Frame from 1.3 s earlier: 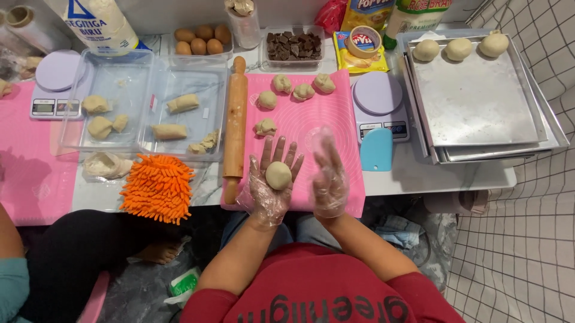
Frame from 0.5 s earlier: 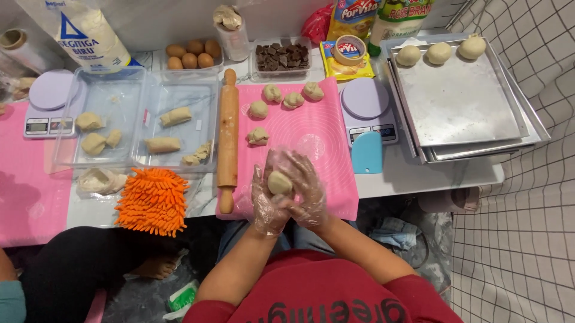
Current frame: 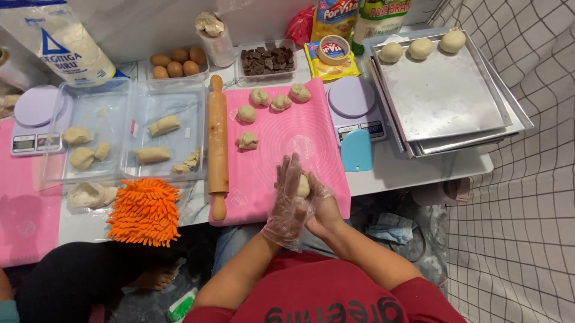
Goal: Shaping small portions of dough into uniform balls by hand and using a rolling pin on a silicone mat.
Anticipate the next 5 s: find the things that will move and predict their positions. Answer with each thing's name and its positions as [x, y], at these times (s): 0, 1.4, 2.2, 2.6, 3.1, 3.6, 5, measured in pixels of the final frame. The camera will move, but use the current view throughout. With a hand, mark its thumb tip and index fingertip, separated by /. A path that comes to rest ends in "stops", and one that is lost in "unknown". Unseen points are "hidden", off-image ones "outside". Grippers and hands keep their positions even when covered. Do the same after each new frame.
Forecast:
smooth dough ball: [302, 186] [401, 79] stops
small lump of dough: [248, 141] [248, 141] [248, 141] [248, 141] [248, 141] [261, 129] [283, 153]
left hand: [303, 207]/[299, 164] [248, 200]/[236, 171] [308, 218]/[301, 199] [308, 229]/[310, 213] [255, 184]/[250, 169] [247, 172]/[237, 154] [249, 170]/[246, 157]
right hand: [305, 168]/[291, 160] [433, 50]/[432, 51] [320, 177]/[304, 157] [322, 165]/[308, 141] [253, 151]/[252, 139] [253, 131]/[255, 121] [285, 151]/[281, 141]

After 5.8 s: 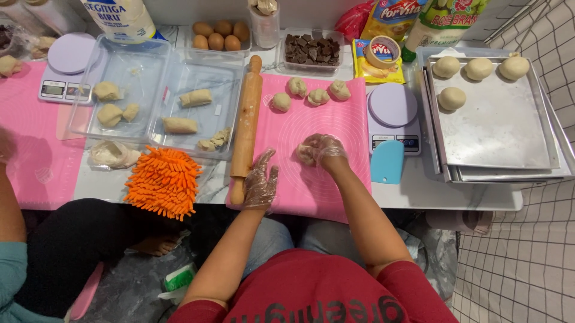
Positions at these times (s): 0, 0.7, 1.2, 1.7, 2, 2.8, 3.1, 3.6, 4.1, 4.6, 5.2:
small lump of dough: [306, 153] [316, 174] [315, 171] [314, 168] [308, 146] [298, 147] hidden hidden hidden hidden [319, 153]
right hand: [301, 155]/[302, 142] [304, 171]/[307, 167] [287, 159]/[297, 157] [309, 174]/[308, 162] [303, 152]/[313, 141] [301, 141]/[305, 132] [286, 165]/[284, 151] [294, 165]/[284, 141] [298, 164]/[304, 155] [301, 170]/[300, 158] [307, 157]/[312, 140]

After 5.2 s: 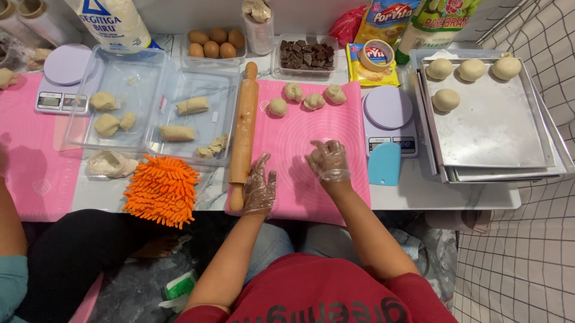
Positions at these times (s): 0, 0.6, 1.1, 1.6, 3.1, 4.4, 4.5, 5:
right hand: [304, 161]/[308, 144] [310, 162]/[303, 144] [289, 174]/[294, 151] [282, 169]/[287, 146] [282, 160]/[294, 131] [293, 184]/[302, 155] [303, 170]/[314, 144] [300, 177]/[311, 151]

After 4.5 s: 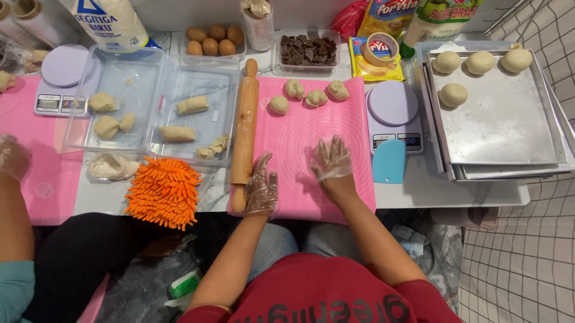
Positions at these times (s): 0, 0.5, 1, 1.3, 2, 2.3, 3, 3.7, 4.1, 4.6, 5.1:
left hand: [274, 169]/[272, 153] [273, 171]/[272, 153] [273, 170]/[272, 153] [273, 170]/[271, 153] [273, 172]/[272, 154] [274, 171]/[272, 152] [274, 170]/[271, 152] [275, 171]/[270, 154] [274, 170]/[272, 153] [274, 172]/[272, 154] [295, 196]/[290, 173]
right hand: [305, 169]/[316, 142] [303, 176]/[313, 149] [302, 179]/[309, 153] [288, 159]/[295, 133] [285, 188]/[291, 153] [305, 155]/[307, 134] [281, 164]/[285, 138] [282, 179]/[284, 154] [298, 153]/[304, 132] [305, 159]/[312, 137] [347, 185]/[351, 160]

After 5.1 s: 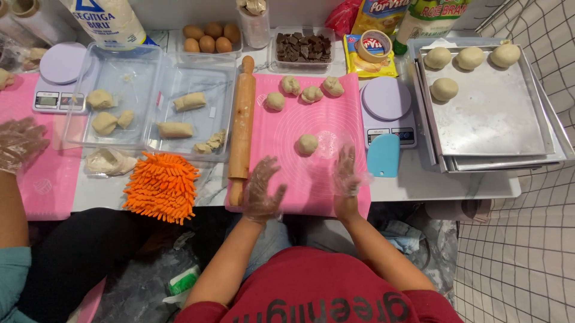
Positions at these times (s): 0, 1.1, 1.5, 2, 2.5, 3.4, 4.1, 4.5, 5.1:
small lump of dough: [307, 144] [303, 143] [307, 157] hidden hidden hidden hidden hidden [317, 146]
left hand: [290, 185]/[285, 164] [284, 166]/[281, 151] [272, 160]/[263, 143] stops
right hand: [341, 176]/[345, 151] [305, 133]/[303, 118] [301, 166]/[308, 146] [288, 167]/[288, 146] [282, 158]/[283, 140] [310, 135]/[313, 114] [294, 135]/[296, 113] [298, 162]/[307, 138] [302, 162]/[314, 141]

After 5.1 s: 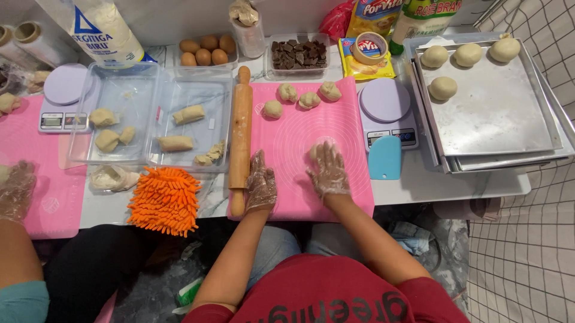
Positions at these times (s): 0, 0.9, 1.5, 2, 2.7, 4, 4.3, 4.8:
right hand: [304, 169]/[315, 147] [278, 161]/[278, 143] [284, 162]/[280, 144] [298, 147]/[304, 125] [273, 162]/[280, 139] [277, 167]/[279, 143] [297, 143]/[301, 124] [278, 153]/[287, 123]

